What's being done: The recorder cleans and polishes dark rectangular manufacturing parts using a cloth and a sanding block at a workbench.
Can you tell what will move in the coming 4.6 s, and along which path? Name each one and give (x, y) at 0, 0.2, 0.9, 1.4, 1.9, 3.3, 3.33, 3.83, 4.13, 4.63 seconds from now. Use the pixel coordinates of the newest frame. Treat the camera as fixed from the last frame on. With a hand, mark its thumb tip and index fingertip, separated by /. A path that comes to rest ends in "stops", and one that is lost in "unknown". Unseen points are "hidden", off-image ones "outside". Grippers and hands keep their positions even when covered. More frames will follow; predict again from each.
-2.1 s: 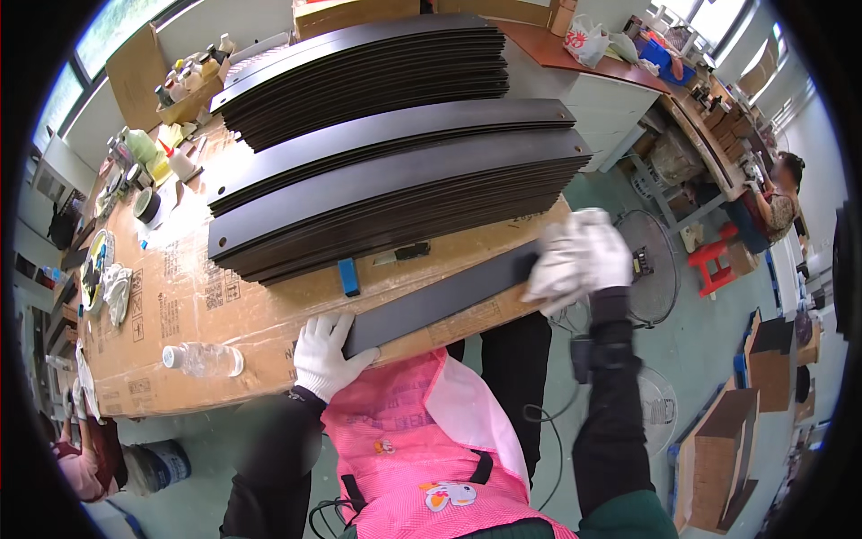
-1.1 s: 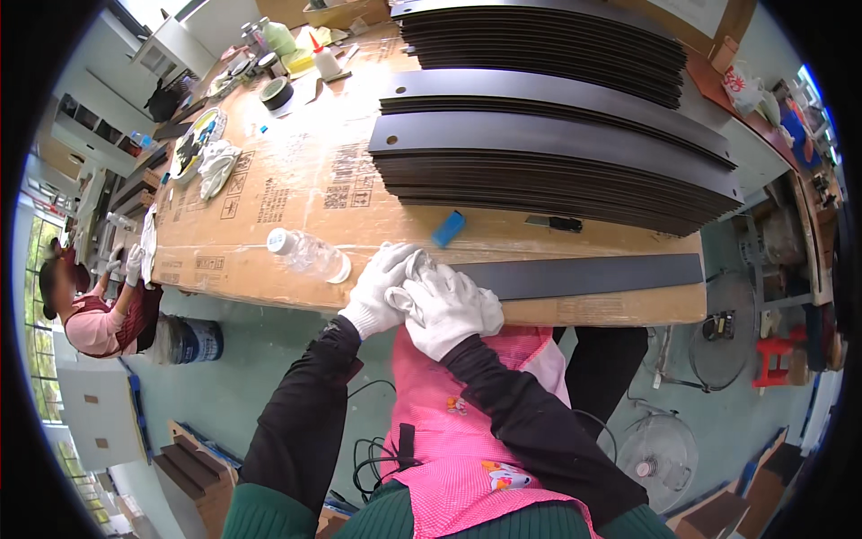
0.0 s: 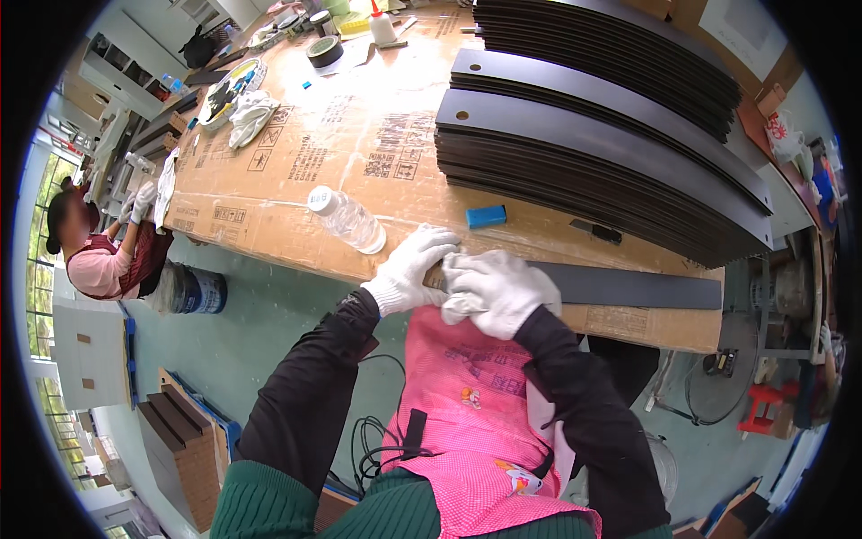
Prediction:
white cleaning cloth: (458, 296) (484, 312) (608, 268) (608, 269) hidden (586, 274) (608, 271) (689, 302) stops
clear plastic bottle with white cap: (347, 220) (347, 220) (347, 220) (347, 220) (347, 220) (332, 186) (323, 188) (617, 296) (647, 310) (647, 313)
right hand: (466, 305)/(457, 296) (491, 317)/(483, 306) (614, 281)/(614, 256) (613, 281)/(613, 258) unknown

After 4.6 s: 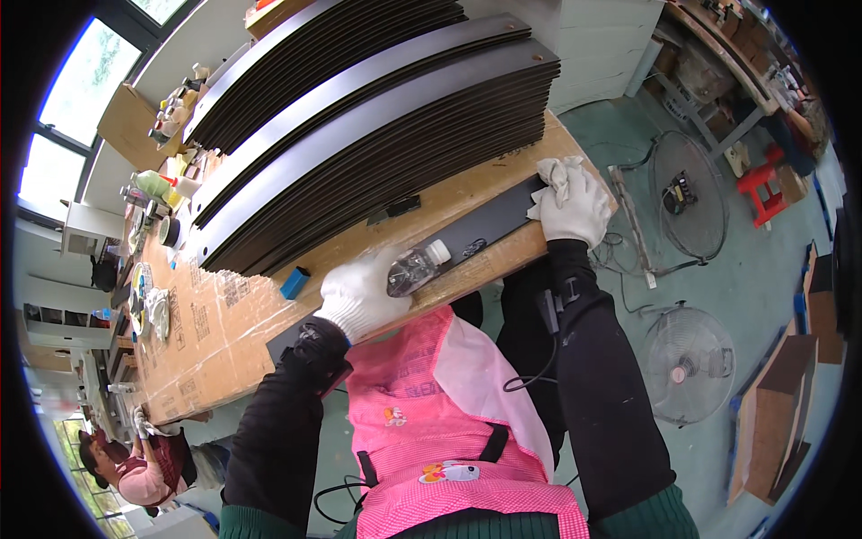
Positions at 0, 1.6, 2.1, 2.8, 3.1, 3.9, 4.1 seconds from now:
white cleaning cloth: (554, 183) (529, 44) (423, 74) stops
clear plastic bottle with white cap: (415, 269) (214, 336) (217, 329) stops
scraper blade with black handle: (395, 209) (395, 209) (406, 207) (356, 258) (517, 232) (495, 259) (500, 259)
left hand: (407, 298)/(400, 251) (249, 322)/(224, 320) (298, 389)/(286, 385) (359, 334)/(333, 298) stops
right hand: (552, 189)/(569, 165) (532, 38)/(548, 17) (418, 209)/(429, 201) (370, 264)/(365, 247) (515, 248)/(512, 228) (501, 262)/(500, 247) (508, 261)/(507, 245)

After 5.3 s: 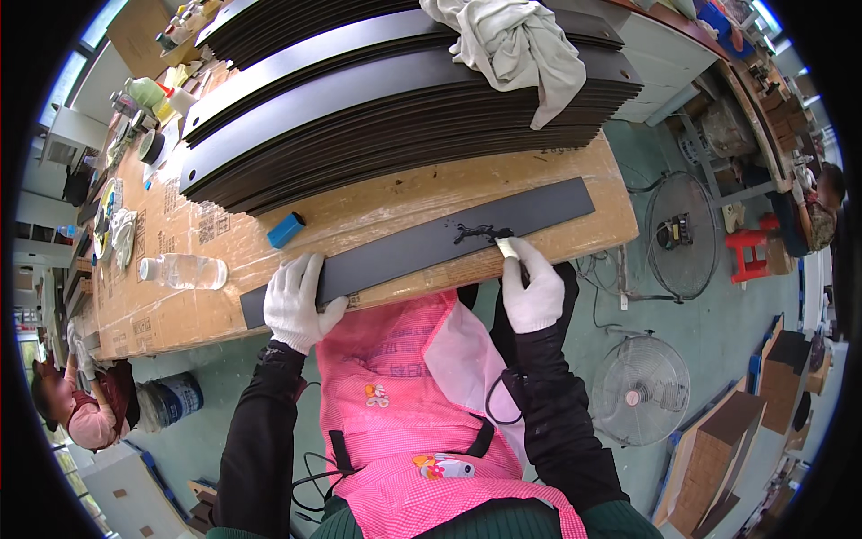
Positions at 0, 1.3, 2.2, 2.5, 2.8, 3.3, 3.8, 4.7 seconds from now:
white cleaning cloth: (515, 49) (515, 49) (515, 49) (515, 49) (467, 14) (456, 166) (471, 211) (501, 228)
scraper blade with black handle: (508, 251) (504, 241) (510, 248) (367, 218) (348, 201) stops
right hand: (514, 254)/(516, 240) (501, 250)/(505, 232) (512, 255)/(515, 236) (386, 224)/(378, 209) (418, 50)/outside (445, 191)/(467, 160) (431, 228)/(447, 200) (487, 262)/(498, 230)

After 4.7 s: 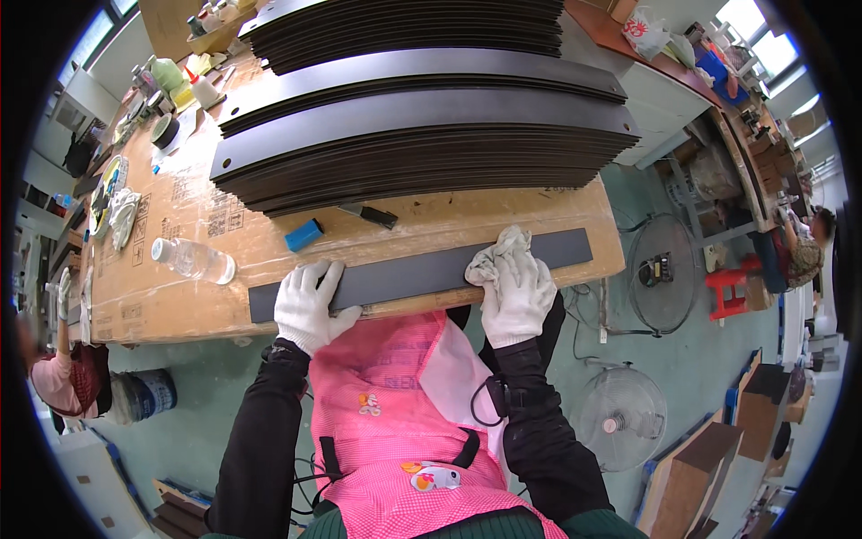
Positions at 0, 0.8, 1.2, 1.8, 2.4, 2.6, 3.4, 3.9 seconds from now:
white cleaning cloth: (501, 256) (466, 289) (533, 289) (512, 317) (525, 301) (468, 308) (509, 314) (506, 308)
right hand: (487, 285)/(501, 257) (460, 289)/(474, 281) (525, 268)/(532, 265) (480, 285)/(488, 283) (495, 257)/(508, 262) (449, 270)/(460, 273) (470, 273)/(477, 280) (468, 261)/(478, 271)

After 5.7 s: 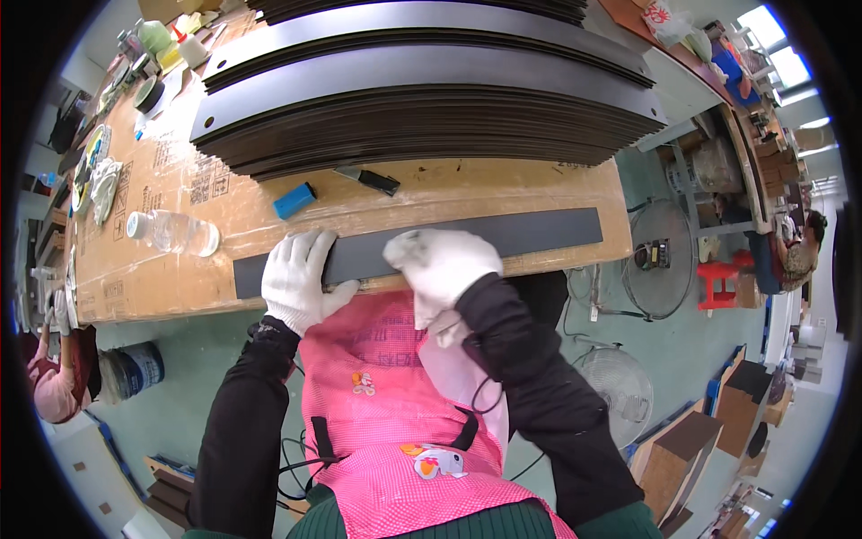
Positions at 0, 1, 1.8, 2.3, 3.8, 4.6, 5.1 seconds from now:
white cleaning cloth: (428, 299) (489, 295) (363, 269) (417, 275) (434, 250) (430, 243) (587, 239)
left hand: (344, 283)/(329, 233) (340, 281)/(327, 234) (332, 261)/(338, 229) (335, 264)/(336, 230) (316, 267)/(323, 235) stops
right hand: (407, 248)/(426, 264) (456, 243)/(455, 254) (359, 275)/(371, 279) (355, 273)/(356, 262) (365, 243)/(372, 239) (364, 246)/(372, 235) (599, 199)/(608, 200)

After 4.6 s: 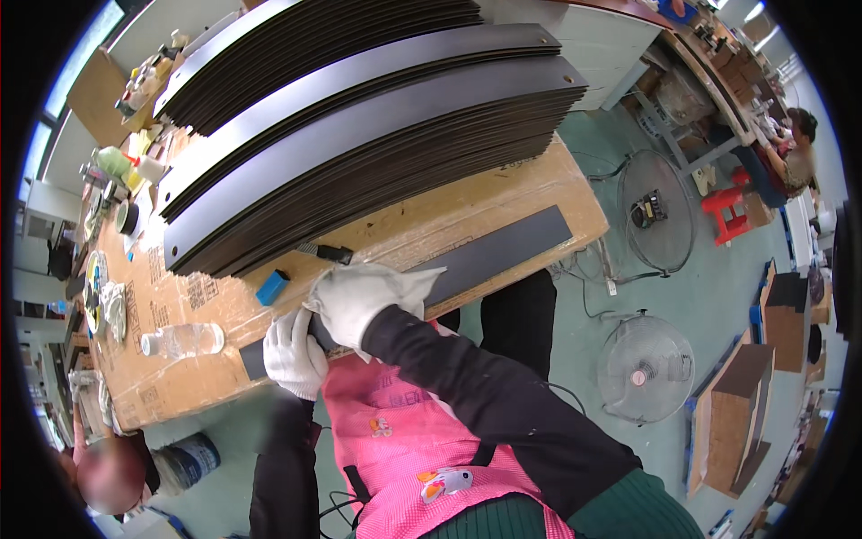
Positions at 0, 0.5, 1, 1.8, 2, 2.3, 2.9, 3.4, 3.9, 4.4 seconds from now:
white cleaning cloth: (404, 287) (561, 228) (388, 302) (436, 326) (414, 329) (432, 327) (413, 323) (427, 336) (441, 331) (416, 324)
left hand: (311, 338)/(307, 308) (310, 336)/(307, 308) (317, 331)/(310, 304) (280, 378)/(264, 330) stops
right hand: (344, 309)/(350, 296) (559, 184)/(571, 181) (355, 351)/(357, 332) (410, 320)/(427, 311) (404, 327)/(418, 318) (414, 319)/(429, 308) (406, 327)/(414, 308) (405, 323)/(421, 310) (401, 319)/(423, 303) (411, 332)/(420, 308)

